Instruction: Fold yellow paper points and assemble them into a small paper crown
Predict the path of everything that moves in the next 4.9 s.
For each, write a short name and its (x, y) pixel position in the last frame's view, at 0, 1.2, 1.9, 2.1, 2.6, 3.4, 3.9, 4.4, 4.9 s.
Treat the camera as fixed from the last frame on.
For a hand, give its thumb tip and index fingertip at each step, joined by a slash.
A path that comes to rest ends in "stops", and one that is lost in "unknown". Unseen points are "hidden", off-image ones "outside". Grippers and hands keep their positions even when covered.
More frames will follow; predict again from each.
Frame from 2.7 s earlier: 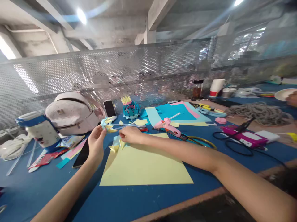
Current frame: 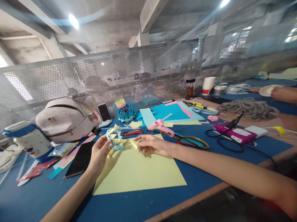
blue and yellow paper crown: (113, 135) (114, 136) (115, 137) (114, 137) (115, 136) (115, 136) (115, 136) (115, 136) (121, 140)
folded yellow paper point: (135, 144) (130, 163) (123, 161) (125, 156) (132, 159) (131, 161) (134, 162) (136, 158) (137, 145)
left hand: (112, 139)/(111, 135) (112, 139)/(111, 136) (112, 140)/(112, 137) (112, 140)/(112, 137) (113, 139)/(112, 136) (113, 139)/(113, 137) (112, 139)/(112, 137) (113, 140)/(112, 136) (121, 146)/(119, 144)
right hand: (137, 144)/(135, 141) (132, 160)/(127, 160) (122, 163)/(124, 163) (125, 159)/(127, 159) (134, 159)/(132, 152) (133, 161)/(132, 158) (134, 164)/(135, 159) (134, 156)/(133, 153) (136, 145)/(137, 143)

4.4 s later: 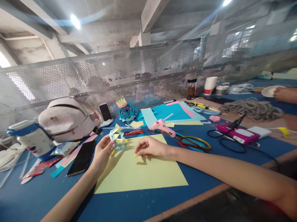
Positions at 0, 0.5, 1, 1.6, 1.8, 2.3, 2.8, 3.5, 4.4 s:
blue and yellow paper crown: (116, 136) (123, 139) (126, 141) (128, 146) (128, 146) (128, 143) (129, 145) (128, 145) (129, 147)
folded yellow paper point: (137, 158) (139, 144) (137, 140) (135, 148) (134, 148) (135, 145) (133, 150) (133, 152) hidden
left hand: (115, 139)/(114, 136) (122, 146)/(120, 143) (121, 143)/(121, 141) (121, 144)/(125, 141) (121, 143)/(123, 144) (125, 147)/(127, 137) (129, 157)/(126, 154) (127, 154)/(123, 154) (130, 157)/(127, 157)
right hand: (136, 155)/(134, 153) (138, 145)/(139, 143) (139, 141)/(138, 139) (139, 150)/(134, 150) (137, 149)/(135, 151) (136, 146)/(136, 148) (138, 147)/(135, 147) (139, 150)/(134, 151) (137, 151)/(135, 154)

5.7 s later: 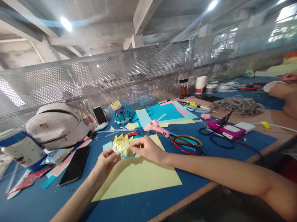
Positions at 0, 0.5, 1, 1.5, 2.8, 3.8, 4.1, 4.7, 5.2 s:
left hand: (121, 152)/(121, 149) (120, 151)/(122, 148) (120, 151)/(120, 148) (123, 151)/(122, 152) (117, 155)/(125, 153) (126, 156)/(126, 155) (123, 151)/(126, 150) (126, 155)/(124, 155) (127, 157)/(123, 158)
right hand: (129, 149)/(131, 155) (129, 147)/(134, 154) (127, 148)/(130, 154) (125, 158)/(129, 157) (132, 147)/(128, 146) (127, 147)/(128, 151) (126, 151)/(127, 153) (126, 152)/(128, 156) (127, 153)/(127, 157)

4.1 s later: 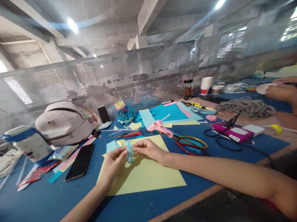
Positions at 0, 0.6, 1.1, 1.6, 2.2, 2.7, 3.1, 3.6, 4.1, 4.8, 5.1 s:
left hand: (128, 149)/(131, 149) (131, 154)/(128, 154) (131, 155)/(128, 156) (131, 153)/(127, 154) (130, 152)/(126, 155) (129, 150)/(125, 156) (129, 151)/(124, 156) (131, 154)/(128, 157) (129, 153)/(126, 157) (128, 151)/(126, 156) (122, 146)/(123, 152)
right hand: (131, 149)/(131, 152) (131, 150)/(132, 155) (131, 152)/(132, 156) (131, 155)/(132, 152) (132, 157)/(131, 151) (132, 156)/(131, 152) (130, 158)/(131, 153) (131, 157)/(131, 151) (131, 163)/(130, 154) (131, 159)/(132, 156) (136, 143)/(132, 143)

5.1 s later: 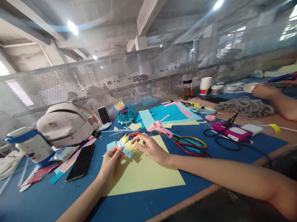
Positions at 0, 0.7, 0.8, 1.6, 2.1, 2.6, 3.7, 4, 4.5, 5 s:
left hand: (122, 146)/(123, 152) (123, 146)/(121, 154) (122, 146)/(120, 154) (125, 148)/(127, 151) (124, 148)/(124, 152) (125, 148)/(126, 149) (124, 148)/(125, 149) (123, 147)/(123, 152) (122, 149)/(120, 157) (122, 146)/(125, 145)
right hand: (135, 143)/(132, 144) (133, 157)/(134, 154) (133, 157)/(133, 154) (133, 155)/(133, 154) (134, 154)/(132, 154) (134, 153)/(134, 153) (132, 154)/(134, 152) (132, 155)/(134, 153) stops

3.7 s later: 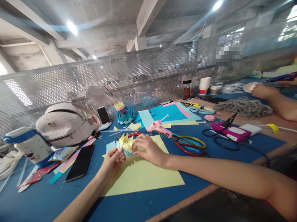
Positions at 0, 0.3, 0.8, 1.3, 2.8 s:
left hand: (123, 148)/(124, 149) (122, 147)/(122, 152) (122, 149)/(120, 157) (121, 146)/(124, 145) (122, 149)/(119, 153)
right hand: (132, 154)/(133, 152) (132, 155)/(133, 153) (131, 156)/(133, 155) (133, 156)/(133, 154) (135, 140)/(139, 145)

